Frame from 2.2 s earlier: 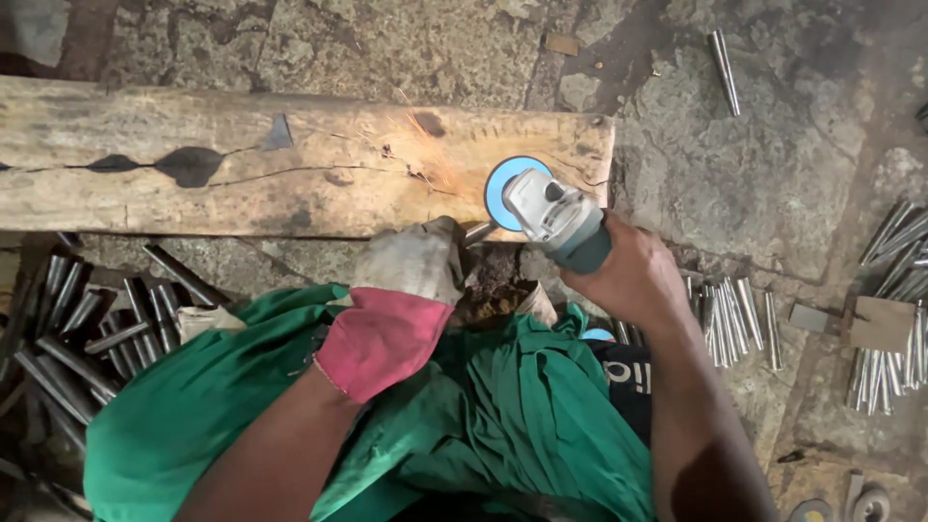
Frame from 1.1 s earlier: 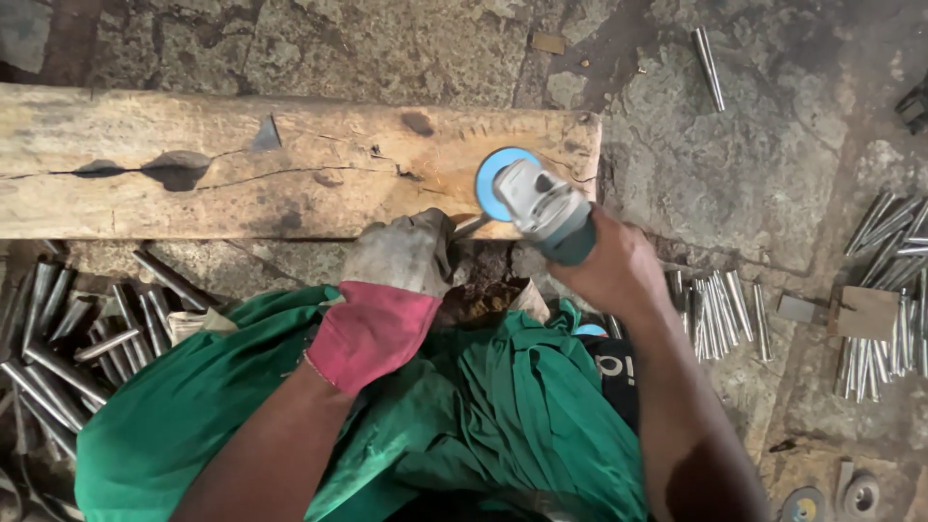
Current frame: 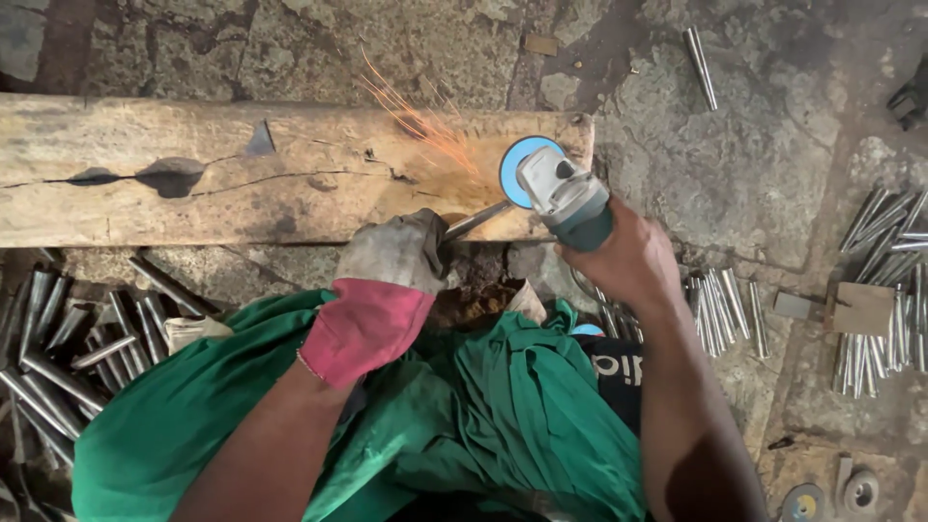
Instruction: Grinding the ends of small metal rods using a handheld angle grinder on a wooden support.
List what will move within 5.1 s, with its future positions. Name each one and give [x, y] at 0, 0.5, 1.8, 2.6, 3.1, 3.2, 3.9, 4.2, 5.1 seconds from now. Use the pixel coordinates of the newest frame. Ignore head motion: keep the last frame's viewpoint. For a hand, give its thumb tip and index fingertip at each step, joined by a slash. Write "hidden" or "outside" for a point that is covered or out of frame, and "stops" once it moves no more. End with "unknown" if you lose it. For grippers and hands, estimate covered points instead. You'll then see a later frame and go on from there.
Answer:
angle grinder with blue disc: [561, 193] [548, 194] [582, 180] [545, 207] [550, 206] [532, 214] [530, 212] [554, 204] [535, 215]
right hand: [562, 254]/[598, 206] [548, 257]/[589, 208] [581, 239]/[621, 189] [558, 267]/[590, 215] [558, 264]/[589, 212] [548, 273]/[578, 222] [545, 266]/[574, 212] [561, 266]/[594, 210] [550, 272]/[581, 219]

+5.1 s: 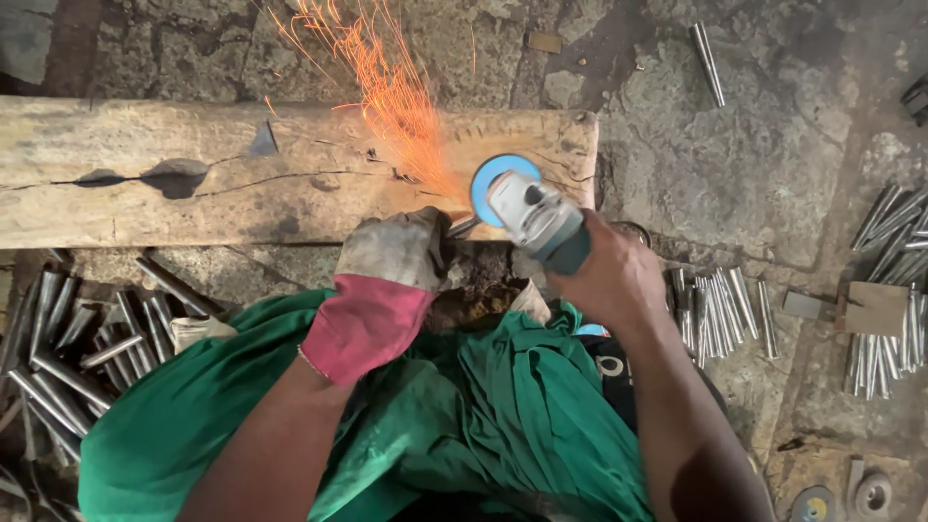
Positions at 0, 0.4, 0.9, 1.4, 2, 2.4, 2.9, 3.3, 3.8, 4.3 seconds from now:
angle grinder with blue disc: [535, 215] [537, 218] [590, 190] [567, 198] [573, 190] [560, 193] [535, 199] [550, 197] [569, 190] [577, 179]
left hand: [437, 254]/[437, 235] [432, 269]/[435, 230] [431, 252]/[430, 242] [424, 265]/[423, 236] [424, 242]/[426, 232] [418, 257]/[426, 224] [418, 274]/[422, 220] [420, 282]/[424, 228] stops
right hand: [550, 271]/[581, 218] [549, 275]/[586, 221] [589, 243]/[624, 205] [570, 263]/[602, 214] [572, 250]/[604, 203] [558, 252]/[591, 208] [540, 255]/[573, 209] [551, 258]/[583, 206] [564, 253]/[598, 203] [571, 241]/[606, 196]

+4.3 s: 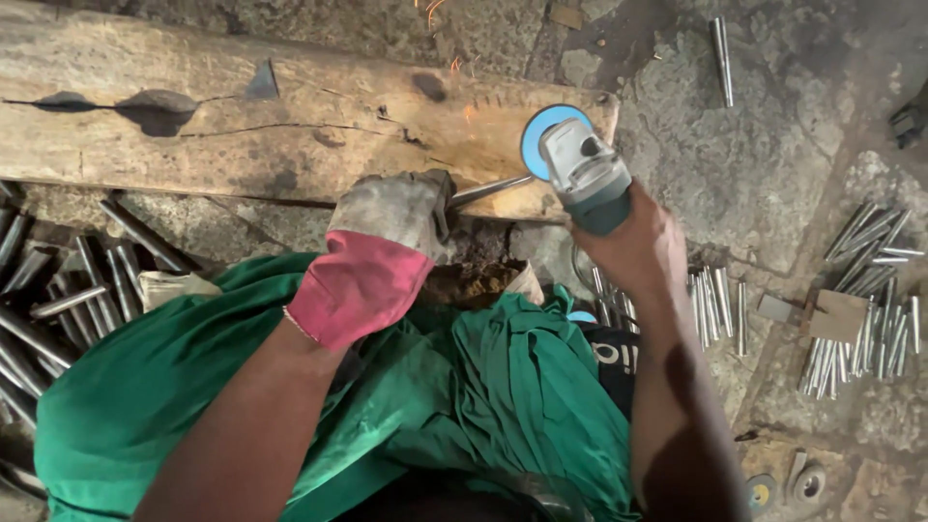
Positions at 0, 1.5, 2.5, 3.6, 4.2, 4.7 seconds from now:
angle grinder with blue disc: [584, 168] [557, 185] [593, 175] [593, 161] [584, 172] [539, 189]
left hand: [424, 254]/[432, 199] [422, 250]/[425, 202] [406, 237]/[409, 227] [420, 242]/[420, 237] [434, 212]/[429, 199] [425, 205]/[418, 192]
right hand: [571, 230]/[610, 189] [553, 247]/[589, 203] [580, 232]/[620, 192] [582, 222]/[624, 182] [576, 237]/[615, 193] [546, 251]/[582, 197]

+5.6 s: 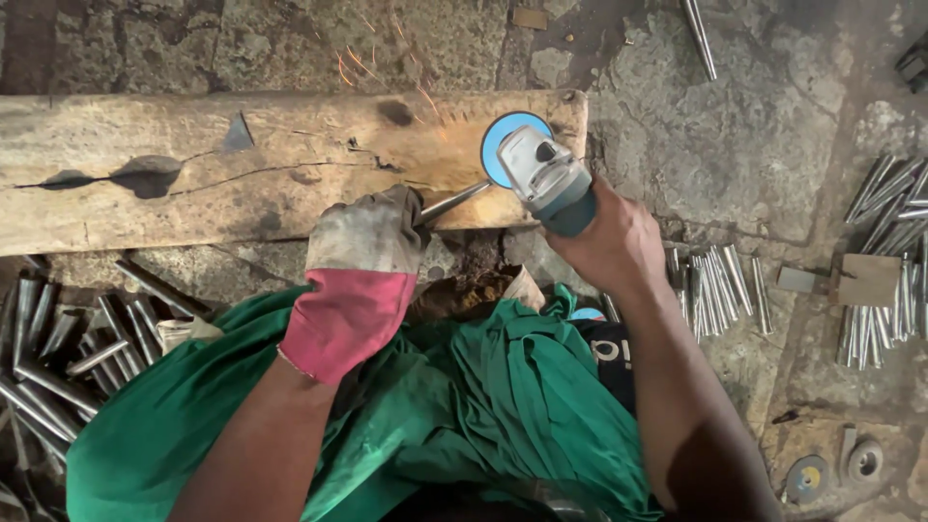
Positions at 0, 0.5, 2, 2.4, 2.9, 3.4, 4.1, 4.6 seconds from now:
angle grinder with blue disc: [542, 173] [540, 175] [516, 201] [543, 172] [518, 185] [567, 166] [512, 196] [508, 205]
tapered steel rod: [450, 202] [446, 203] [435, 208] [440, 202] [437, 212] [457, 202] [446, 215] [442, 219]
left hand: [405, 245]/[406, 214] [401, 228]/[407, 204] [399, 251]/[403, 212] [395, 229]/[393, 226] [401, 251]/[402, 219] [412, 254]/[405, 242] [408, 236]/[402, 224] [411, 236]/[404, 226]
right hand: [548, 232]/[579, 188] [544, 234]/[576, 192] [533, 256]/[562, 191] [548, 233]/[580, 181] [528, 248]/[566, 183] [568, 228]/[604, 177] [530, 253]/[558, 199] [527, 260]/[552, 198]

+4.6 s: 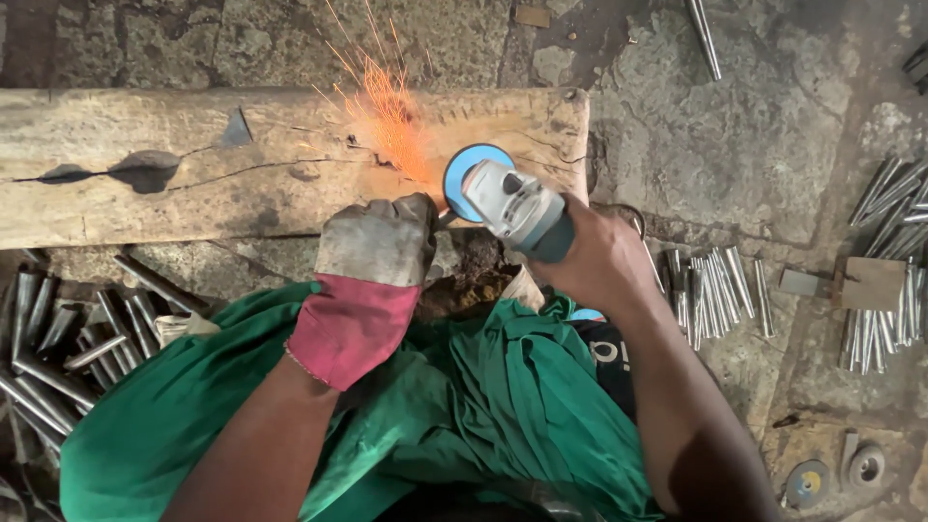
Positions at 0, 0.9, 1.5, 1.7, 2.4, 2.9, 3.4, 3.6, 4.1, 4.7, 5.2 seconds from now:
angle grinder with blue disc: [512, 203] [536, 178] [534, 175] [536, 178] [537, 185] [541, 178] [533, 183] [540, 178] [556, 167] [538, 190] [559, 174]
tapered steel rod: [445, 218] [460, 209] [455, 209] [457, 210] [458, 208] [455, 206] [456, 214] [455, 213] [461, 205] [459, 217] [470, 205]
left hand: [414, 235]/[407, 224] [413, 238]/[408, 222] [423, 242]/[413, 226] [418, 255]/[412, 234] [425, 242]/[418, 233] [412, 244]/[406, 235] [429, 272]/[419, 258] [429, 265]/[413, 258] [421, 245]/[415, 250] [423, 262]/[419, 254] [419, 251]/[420, 242]
right hand: [531, 259]/[557, 197] [546, 241]/[577, 189] [545, 238]/[580, 184] [551, 240]/[577, 184] [549, 246]/[584, 185] [554, 236]/[581, 186] [544, 240]/[575, 186] [549, 241]/[580, 187] [565, 228]/[599, 185] [548, 253]/[581, 202] [566, 235]/[599, 180]

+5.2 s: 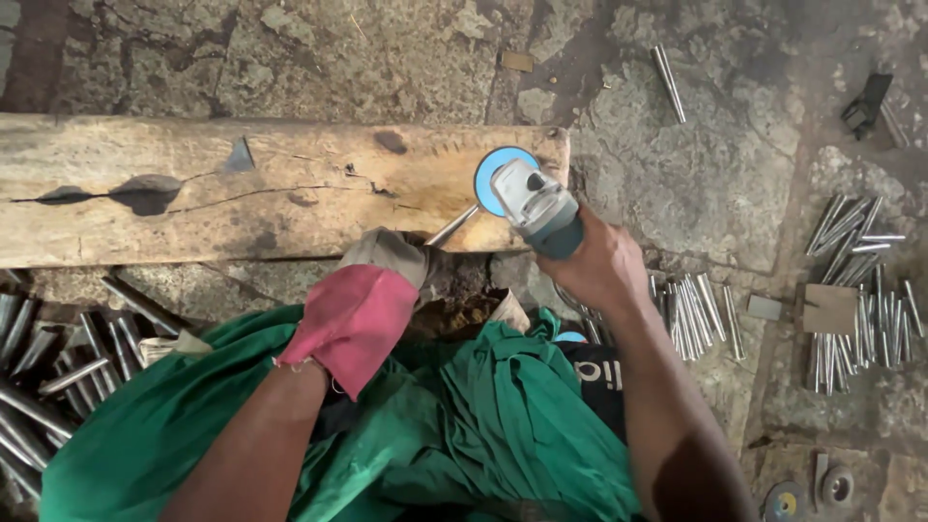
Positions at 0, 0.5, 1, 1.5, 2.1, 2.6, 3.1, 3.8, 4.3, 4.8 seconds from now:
angle grinder with blue disc: [532, 202] [512, 197] [555, 178] [559, 201] [555, 210] [566, 200] [553, 189] [525, 181] [518, 181] [522, 188]
tapered steel rod: [450, 229] [439, 225] [434, 229] [446, 223] [449, 228] [472, 224] [458, 226] [447, 227] [437, 226] [451, 233]
left hand: [399, 272]/[400, 263] [409, 263]/[406, 257] [401, 256]/[399, 251] [402, 297]/[403, 270] [420, 279]/[419, 282] [415, 287]/[412, 283] [414, 282]/[409, 276] [408, 288]/[405, 261] [410, 283]/[407, 255] [420, 279]/[418, 272]
right hand: [539, 258]/[569, 209] [518, 251]/[550, 204] [551, 234]/[586, 189] [569, 262]/[594, 217] [563, 266]/[587, 222] [575, 254]/[598, 214] [554, 245]/[580, 205] [526, 239]/[546, 197] [523, 238]/[539, 196] [528, 241]/[551, 200]

